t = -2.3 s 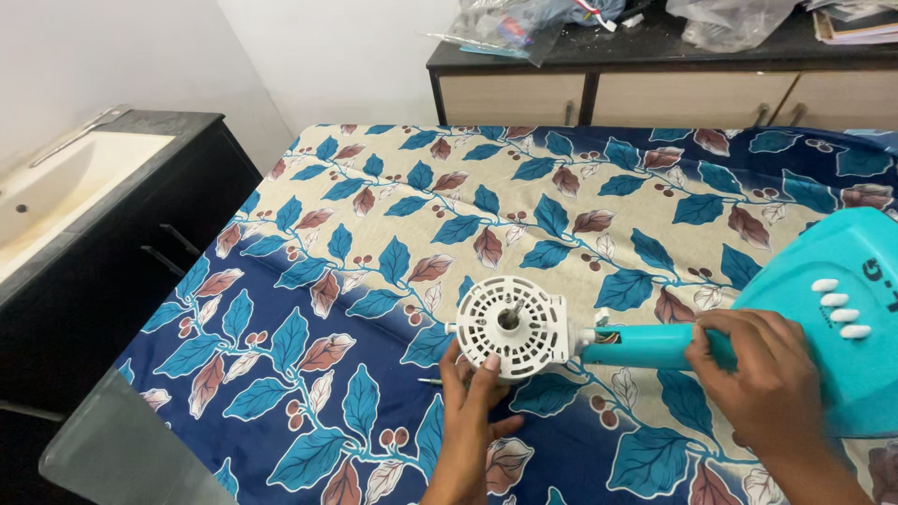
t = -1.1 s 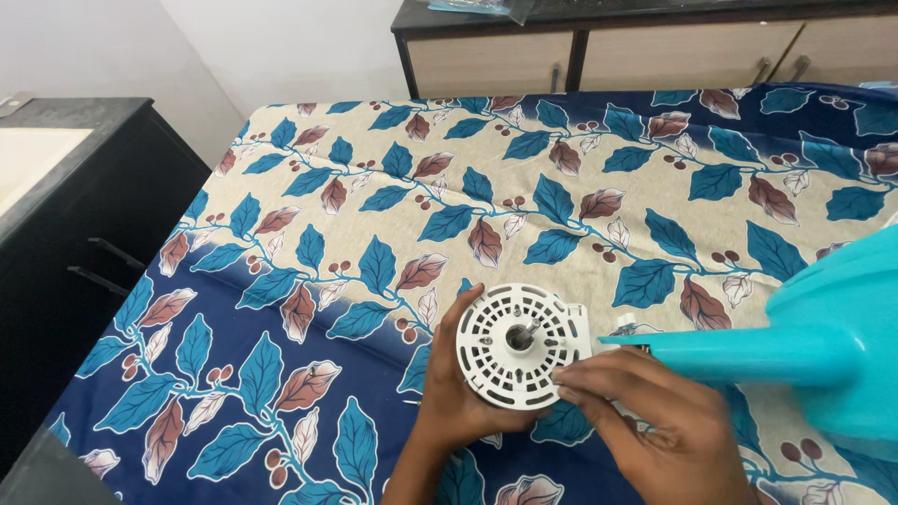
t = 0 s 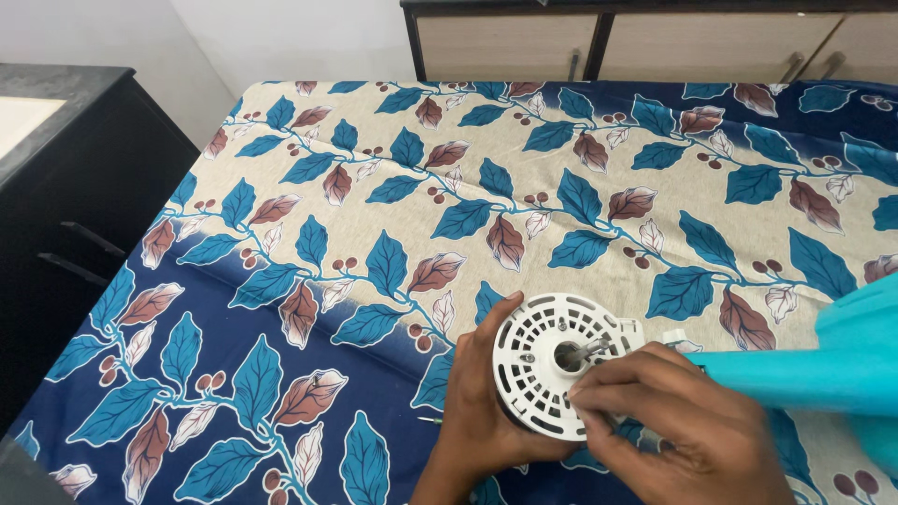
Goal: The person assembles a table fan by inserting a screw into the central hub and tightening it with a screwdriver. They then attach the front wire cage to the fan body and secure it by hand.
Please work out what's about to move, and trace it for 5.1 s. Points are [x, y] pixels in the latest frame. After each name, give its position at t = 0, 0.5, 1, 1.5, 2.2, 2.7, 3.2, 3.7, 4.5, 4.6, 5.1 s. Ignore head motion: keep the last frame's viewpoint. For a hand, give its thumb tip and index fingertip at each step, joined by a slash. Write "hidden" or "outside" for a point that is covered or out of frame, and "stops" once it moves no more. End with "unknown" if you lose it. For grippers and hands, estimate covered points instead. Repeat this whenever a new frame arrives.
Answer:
small metal screw: [567, 397] [569, 401] [571, 405] [570, 414] [572, 413] [571, 413] [575, 421] [576, 423] [573, 416] [572, 417] [566, 408]
left hand: [576, 439]/[511, 301] [576, 440]/[515, 300] [588, 458]/[513, 303] [581, 445]/[519, 304] [577, 440]/[516, 302] [582, 440]/[516, 305] [588, 446]/[524, 312] [586, 450]/[526, 314] [583, 448]/[521, 312] [580, 450]/[520, 312] [573, 446]/[509, 308]
right hand: [587, 426]/[582, 398] [586, 435]/[578, 413] [561, 445]/[594, 401] [580, 434]/[582, 410] [585, 434]/[591, 416] [587, 435]/[586, 421] [593, 444]/[592, 421] [595, 451]/[600, 426] [591, 429]/[587, 414] [597, 433]/[590, 420] [591, 457]/[571, 407]

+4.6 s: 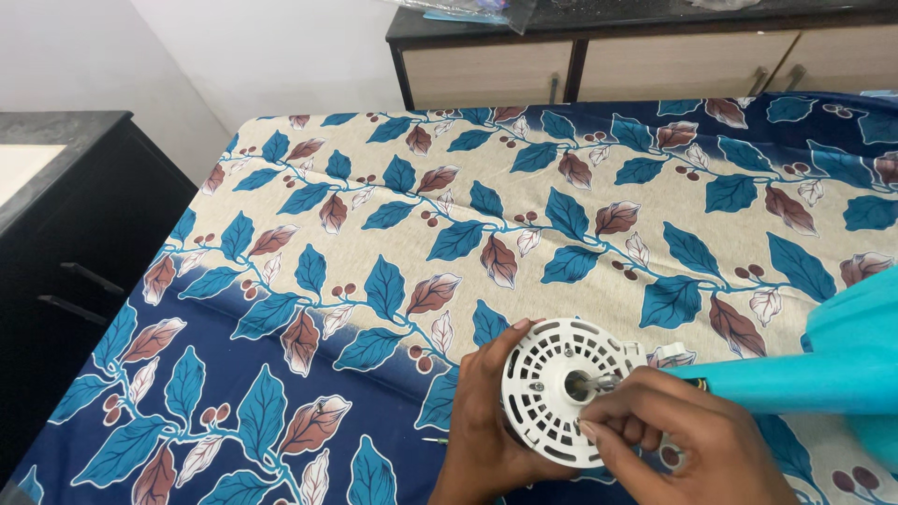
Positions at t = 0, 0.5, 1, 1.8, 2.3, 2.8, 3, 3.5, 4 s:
teal table fan body with white motor: [786, 384] [784, 385] [804, 389] [883, 450] [883, 450] [846, 419] [840, 420] [833, 422] [831, 422]
green screwdriver: hidden hidden [491, 454] [523, 486] [791, 449] [692, 415] [672, 411] [657, 413] [638, 412]
small metal screw: [578, 425] [571, 417] [572, 394] stops
left hand: [588, 458]/[520, 324] [580, 454]/[509, 321] [512, 416]/[485, 319] [498, 478]/[493, 460] [614, 470]/[500, 351] [606, 442]/[515, 329] stops
right hand: [603, 440]/[596, 427] [599, 464]/[576, 416] [651, 438]/[633, 422] [606, 500]/[597, 468] [741, 420]/[727, 390] [647, 394]/[669, 337] [637, 384]/[659, 327] [623, 388]/[640, 330] [619, 370]/[618, 324]

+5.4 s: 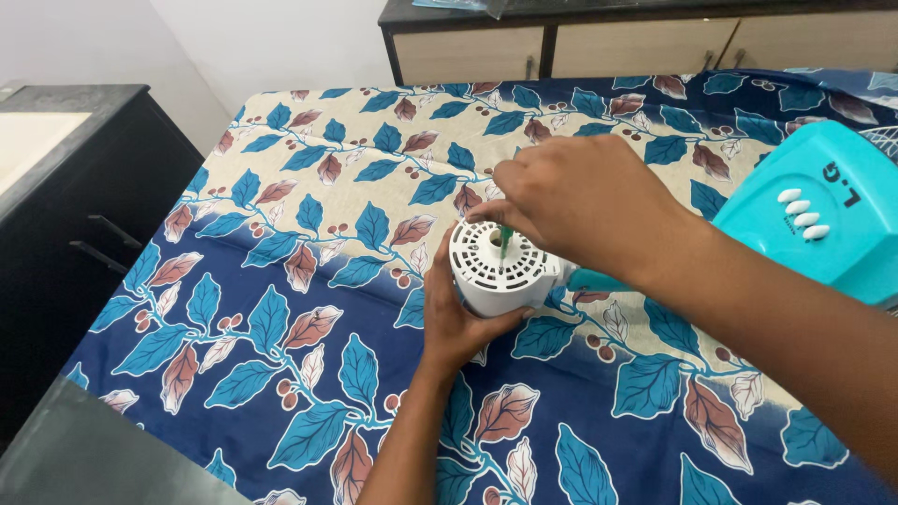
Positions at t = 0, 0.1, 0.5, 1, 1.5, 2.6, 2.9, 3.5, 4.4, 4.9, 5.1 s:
right hand: [478, 220]/[525, 197] [480, 218]/[507, 190] [490, 223]/[488, 196] [485, 222]/[528, 212] [504, 215]/[509, 195] [496, 212]/[483, 164] [503, 221]/[489, 198] [494, 224]/[516, 204] [490, 209]/[520, 195] [497, 213]/[527, 197] [489, 211]/[524, 197]

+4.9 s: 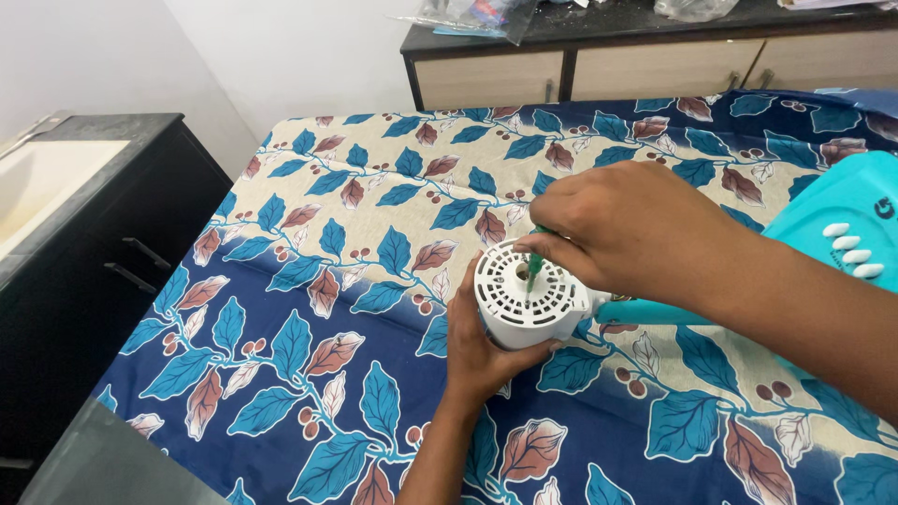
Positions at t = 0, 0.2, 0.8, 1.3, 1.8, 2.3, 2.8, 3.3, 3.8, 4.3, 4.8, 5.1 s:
green screwdriver: [535, 261] [531, 261] [539, 263] [533, 270] [532, 269] [534, 272] [543, 272] [531, 282] [535, 278] [536, 282] [548, 280] [540, 279]
right hand: [526, 251]/[557, 235] [519, 249]/[554, 235] [525, 274]/[536, 252] [582, 261]/[531, 259] [561, 263]/[532, 254] [526, 268]/[563, 250] [604, 274]/[540, 246] [574, 278]/[549, 262] [578, 275]/[529, 253] [589, 280]/[555, 270] [579, 286]/[558, 245] [591, 272]/[533, 259]

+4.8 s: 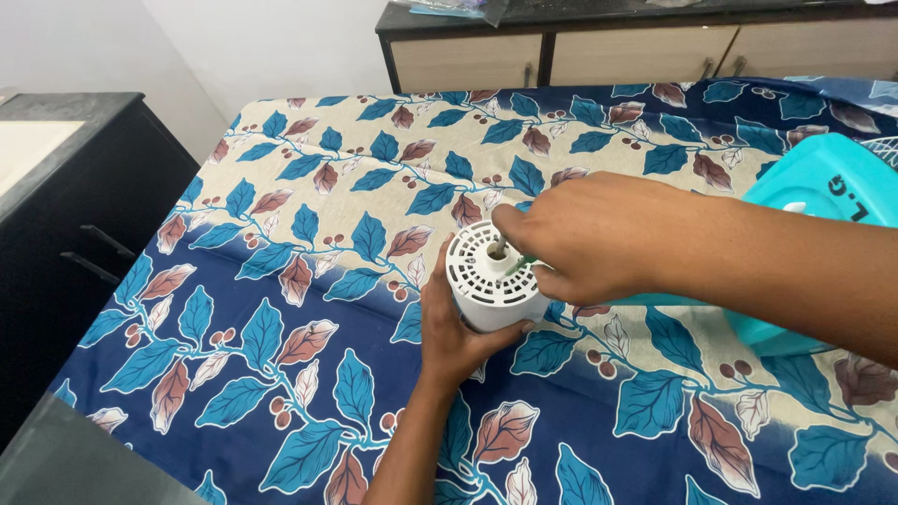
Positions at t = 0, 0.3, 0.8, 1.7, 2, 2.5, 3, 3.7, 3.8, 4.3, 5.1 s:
green screwdriver: [522, 262] [513, 261] [507, 261] [511, 263] [512, 263] [632, 384] [624, 375] stops
small metal screw: hidden hidden hidden hidden hidden hidden hidden hidden [309, 301] [411, 339] [594, 408]
left hand: [529, 329]/[449, 236] [529, 328]/[450, 237] [527, 327]/[448, 236] [528, 324]/[448, 232] [526, 326]/[453, 232] [305, 293]/[311, 266] [243, 306]/[235, 296] [318, 323]/[314, 309] [318, 322]/[314, 313] [419, 337]/[400, 320] [597, 416]/[563, 344]
right hand: [552, 267]/[532, 227] [563, 253]/[507, 241] [537, 257]/[517, 247] [545, 262]/[515, 249] [531, 269]/[528, 255] [625, 391]/[624, 374] [618, 389]/[623, 372] [620, 388]/[624, 368] [621, 388]/[623, 370] [618, 407]/[619, 378] [598, 415]/[599, 399]

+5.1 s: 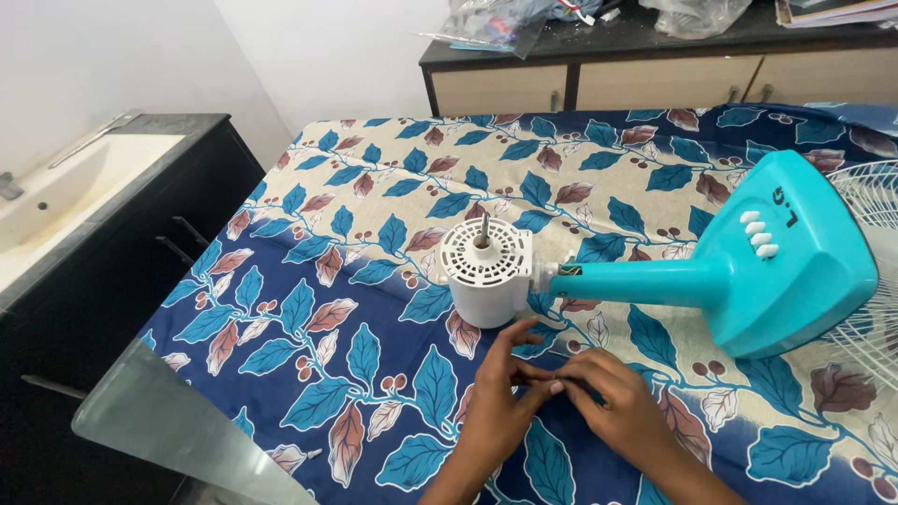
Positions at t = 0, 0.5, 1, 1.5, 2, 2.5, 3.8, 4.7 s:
small metal screw: [556, 379] [584, 348] [578, 343] [575, 347] [575, 337] [569, 331] [502, 259] [500, 261]
left hand: [556, 384]/[530, 321] [516, 293]/[425, 212] [516, 292]/[444, 224] [517, 296]/[442, 231] [514, 295]/[440, 233] [515, 299]/[443, 231] stops
right hand: [562, 388]/[562, 373] [585, 354]/[586, 344] [588, 354]/[584, 345] [581, 357]/[582, 349] [581, 349]/[574, 331] [576, 340]/[571, 327] [509, 262]/[511, 254] [504, 259]/[505, 254]

